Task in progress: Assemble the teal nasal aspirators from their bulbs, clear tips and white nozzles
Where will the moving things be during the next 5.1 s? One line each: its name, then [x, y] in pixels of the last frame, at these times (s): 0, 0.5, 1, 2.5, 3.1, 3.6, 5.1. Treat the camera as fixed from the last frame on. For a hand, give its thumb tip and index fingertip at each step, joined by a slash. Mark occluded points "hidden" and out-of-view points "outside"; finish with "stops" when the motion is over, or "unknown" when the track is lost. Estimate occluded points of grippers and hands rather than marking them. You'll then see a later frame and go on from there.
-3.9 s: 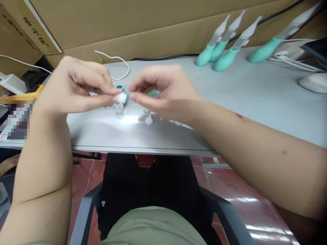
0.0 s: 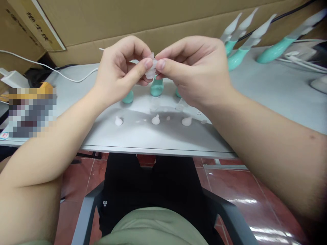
clear plastic tip: [151, 68] [151, 72] [151, 74] hidden [147, 72] [154, 67] [158, 78]
teal bulb: [128, 97] [128, 97] [128, 97] [128, 97] [128, 97] [130, 93] [142, 82]
left hand: [169, 51]/[143, 62] [163, 62]/[151, 67] [166, 64]/[151, 74] [205, 37]/[190, 33] [160, 73]/[157, 71] [136, 98]/[134, 92] [151, 88]/[150, 82]
right hand: [151, 65]/[156, 64] [150, 70]/[162, 67] [152, 74]/[162, 69] [138, 55]/[166, 65] [135, 58]/[162, 67] [146, 62]/[158, 59] unknown

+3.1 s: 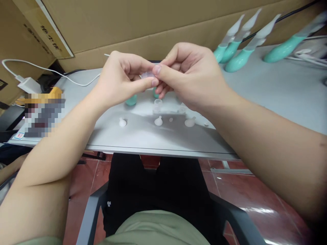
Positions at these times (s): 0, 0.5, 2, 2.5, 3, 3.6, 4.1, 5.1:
white nozzle: [123, 122] [123, 122] [123, 122] [123, 122] [123, 122] [123, 122] [123, 122] [157, 69]
clear plastic tip: [149, 76] [156, 71] [159, 81] [158, 87] [157, 92] [156, 86] [147, 79] [146, 74]
teal bulb: [132, 100] [134, 95] [145, 85] [144, 89] [142, 92] [144, 89] [132, 82] [133, 80]
left hand: [162, 76]/[159, 74] [139, 100]/[137, 94] [153, 90]/[152, 85] [157, 98]/[144, 92] [154, 107]/[138, 97] [161, 99]/[152, 94] [152, 85]/[141, 86] [154, 83]/[143, 84]
right hand: [137, 64]/[164, 71] [148, 66]/[160, 63] unknown

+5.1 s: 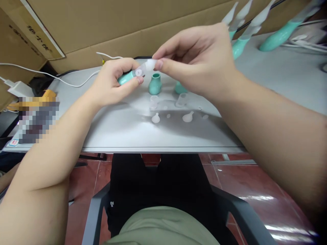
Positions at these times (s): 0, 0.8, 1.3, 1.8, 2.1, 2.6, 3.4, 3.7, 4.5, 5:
white nozzle: [150, 65] [151, 80] [151, 79] [131, 57] [118, 55] [118, 56] [121, 56] stops
clear plastic tip: [141, 71] [143, 82] [144, 81] [125, 65] [119, 65] [120, 66] stops
teal bulb: [127, 78] [130, 85] [131, 86] [126, 82] [124, 80] [125, 79] [127, 76] [127, 76] hidden hidden
white nozzle: [156, 118] [156, 118] [156, 118] [156, 118] [156, 118] [156, 118] [157, 111] [157, 108] [163, 77] [162, 74]
small white valve insert: [169, 116] [169, 116] [169, 116] [169, 116] [169, 116] [166, 116] [168, 106] [169, 100] [171, 71] hidden
left hand: [148, 80]/[138, 82] [141, 85]/[140, 82] [140, 83]/[140, 86] [134, 64]/[132, 69] [128, 59]/[124, 63] [129, 70]/[117, 52] [155, 120]/[155, 124] [152, 111]/[148, 116] [163, 90]/[156, 72] [166, 79]/[161, 72]
right hand: [151, 64]/[153, 61] [147, 83]/[150, 80] [141, 82]/[152, 83] [154, 77]/[149, 65] [168, 110]/[167, 109] [165, 119]/[168, 122] [169, 105]/[166, 104] [169, 98]/[166, 99] [159, 78]/[177, 66] [154, 76]/[171, 69]

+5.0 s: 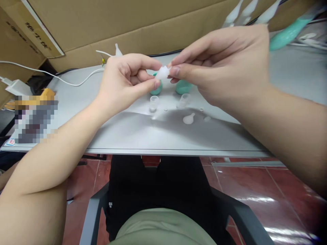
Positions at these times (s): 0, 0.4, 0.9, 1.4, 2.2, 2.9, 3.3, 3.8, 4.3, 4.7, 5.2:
white nozzle: [162, 73] [162, 74] [162, 75] [163, 78] [163, 83] [162, 76] [162, 75] [162, 77] [164, 81] [164, 70] [164, 80]
left hand: [166, 79]/[161, 72] [163, 80]/[160, 75] [166, 81]/[160, 76] [161, 82]/[157, 82] [157, 91]/[160, 91] [163, 84]/[157, 80] [159, 81]/[156, 79] [156, 86]/[162, 84] [153, 88]/[159, 85] [158, 82]/[161, 76] [156, 80]/[156, 81]
right hand: [153, 75]/[172, 68] [153, 73]/[170, 66] [150, 78]/[168, 76] [157, 85]/[170, 78] [156, 90]/[172, 86] [160, 72]/[170, 80] [160, 71]/[172, 80] [153, 78]/[171, 82] [158, 83]/[166, 80] [164, 64]/[168, 73] [160, 80]/[170, 83]

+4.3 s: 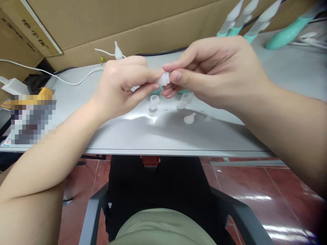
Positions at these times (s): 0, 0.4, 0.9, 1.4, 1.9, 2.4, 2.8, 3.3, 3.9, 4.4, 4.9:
white nozzle: [164, 79] [164, 68] [164, 78] [164, 87] [167, 89] [167, 91] [149, 84] [143, 118] stops
clear plastic tip: [154, 103] [154, 103] [154, 103] [154, 103] [154, 103] [154, 103] [154, 103] [154, 103] [155, 103] [154, 101] [160, 80]
left hand: [153, 86]/[159, 84] [158, 80]/[161, 74] [156, 79]/[155, 80] [156, 94]/[160, 90] [158, 97]/[161, 89] [161, 97]/[164, 95] [145, 88]/[148, 92] [139, 117]/[141, 120] [148, 104]/[156, 103] [151, 105]/[154, 104] [159, 79]/[162, 74]
right hand: [159, 81]/[166, 78] [165, 61]/[168, 71] [161, 78]/[170, 81] [164, 89]/[172, 89] [163, 100]/[170, 87] [160, 106]/[172, 92] [167, 68]/[182, 76] [165, 93]/[166, 98] [166, 104]/[167, 111] [168, 102]/[170, 106] [156, 84]/[173, 78]

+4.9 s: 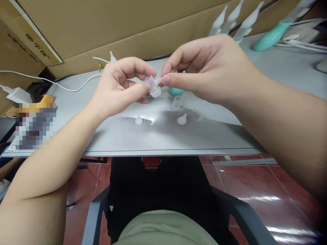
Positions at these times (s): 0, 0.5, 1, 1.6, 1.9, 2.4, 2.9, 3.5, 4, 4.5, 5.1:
clear plastic tip: [153, 86] [151, 80] [153, 82] [154, 89] [155, 80] [157, 76] [158, 82] [155, 88] [156, 88] [155, 88] [173, 52]
left hand: [152, 85]/[155, 79] [149, 77]/[156, 62] [152, 82]/[161, 67] [161, 87]/[160, 82] [157, 75]/[155, 65] [167, 71]/[155, 70] [169, 85]/[155, 80] [157, 94]/[155, 88] [155, 93]/[154, 89] [156, 90]/[152, 87] [158, 91]/[157, 80]
right hand: [149, 90]/[164, 84] [149, 90]/[167, 81] [148, 90]/[164, 82] [149, 98]/[164, 90] [151, 90]/[165, 81] [153, 89]/[163, 82] [157, 86]/[157, 83] [154, 93]/[165, 91] [155, 92]/[161, 93] [151, 94]/[163, 91] [170, 64]/[165, 65]

